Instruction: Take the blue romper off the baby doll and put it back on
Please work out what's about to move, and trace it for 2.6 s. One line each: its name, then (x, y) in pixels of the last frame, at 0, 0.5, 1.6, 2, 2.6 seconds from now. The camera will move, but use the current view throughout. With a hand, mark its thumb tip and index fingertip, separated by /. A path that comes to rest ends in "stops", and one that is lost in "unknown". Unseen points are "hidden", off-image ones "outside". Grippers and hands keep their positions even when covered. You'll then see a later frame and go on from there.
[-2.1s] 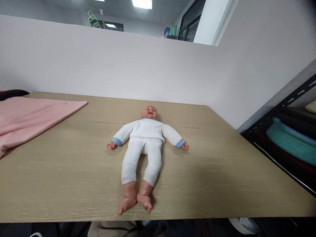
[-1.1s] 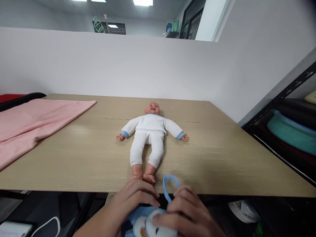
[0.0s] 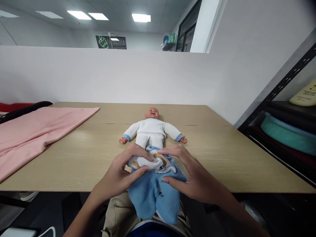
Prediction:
blue fleece romper: (156, 181) (158, 188) (153, 201) (156, 219) (156, 214)
left hand: (148, 168)/(152, 162) (148, 186)/(151, 169) (146, 190)/(142, 185) (139, 215)/(146, 217) (126, 226)/(139, 211)
right hand: (163, 178)/(159, 152) (166, 179)/(165, 180) (152, 204)/(140, 185) outside/(150, 233) outside/(138, 213)

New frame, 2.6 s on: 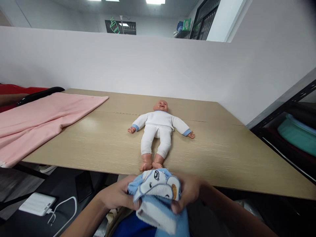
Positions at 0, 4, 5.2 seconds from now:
blue fleece romper: (159, 199) (171, 154) (171, 148)
left hand: (138, 204)/(148, 193) (172, 151)/(174, 151) (172, 142)/(171, 145)

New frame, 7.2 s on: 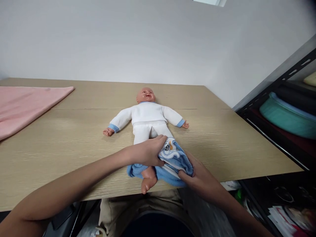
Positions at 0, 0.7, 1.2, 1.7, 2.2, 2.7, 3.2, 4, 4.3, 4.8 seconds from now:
blue fleece romper: (168, 165) (170, 167) (171, 166) (169, 166) (168, 163) (168, 162) (169, 162) (163, 155) (161, 152) (154, 147)
left hand: (160, 164)/(167, 150) (166, 162)/(176, 143) (167, 163)/(178, 140) (167, 165)/(178, 141) (166, 160)/(178, 140) (167, 163)/(178, 142) (168, 167)/(175, 144) (170, 160)/(169, 148) (170, 146)/(160, 139) (146, 147)/(140, 139)
right hand: (179, 169)/(173, 160) (180, 168)/(181, 161) (183, 163)/(183, 157) (185, 163)/(183, 160) (188, 158)/(181, 150) (185, 160)/(179, 150) (184, 168)/(177, 151) (179, 154)/(173, 142) (176, 136)/(173, 138) (164, 136)/(163, 131)

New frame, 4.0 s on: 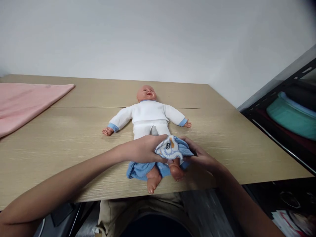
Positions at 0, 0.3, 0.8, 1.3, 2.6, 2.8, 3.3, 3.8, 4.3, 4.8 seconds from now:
blue fleece romper: (164, 157) (162, 154) (155, 148) (151, 136) (153, 137) (150, 133) (149, 130) (150, 130) (150, 130) (155, 132)
left hand: (171, 162)/(170, 149) (172, 148)/(161, 140) (146, 147)/(141, 139) (134, 127)/(135, 125) (136, 126)/(137, 130) (134, 117)/(131, 123) (140, 117)/(136, 121) (139, 114)/(136, 120) (131, 116)/(134, 118) (134, 116)/(135, 120)
right hand: (181, 157)/(174, 143) (178, 137)/(175, 139) (166, 136)/(164, 131) (160, 120)/(161, 120) (171, 124)/(169, 128) (162, 121)/(163, 122) (160, 115)/(162, 117) (156, 113)/(159, 118) (168, 120)/(166, 120) (168, 117)/(165, 117)

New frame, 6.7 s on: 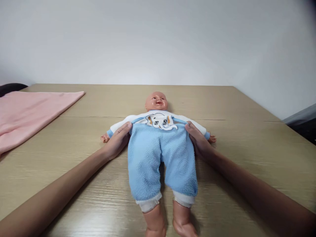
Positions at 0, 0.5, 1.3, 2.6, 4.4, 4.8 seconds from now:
blue fleece romper: (161, 153) (161, 153) (162, 155) (160, 154) (172, 155) (172, 154)
baby doll in white clothes: (160, 136) (159, 135) (162, 137) (158, 136) (166, 135) (166, 135)
left hand: (133, 123)/(137, 127) (131, 123)/(126, 135) (131, 128)/(134, 131) (127, 117)/(131, 121) unknown
right hand: (183, 123)/(180, 125) (180, 123)/(181, 119) (125, 122)/(122, 122) (130, 121)/(134, 120) (156, 113)/(157, 112) (156, 114)/(158, 113)

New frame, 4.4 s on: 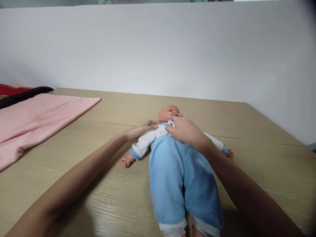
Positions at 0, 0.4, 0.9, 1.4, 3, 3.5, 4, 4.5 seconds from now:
blue fleece romper: (183, 171) (182, 171) (182, 171) (180, 175) (181, 177) stops
right hand: (168, 126)/(169, 124) (168, 127)/(170, 126) (208, 147)/(206, 143) (223, 157)/(222, 148) unknown

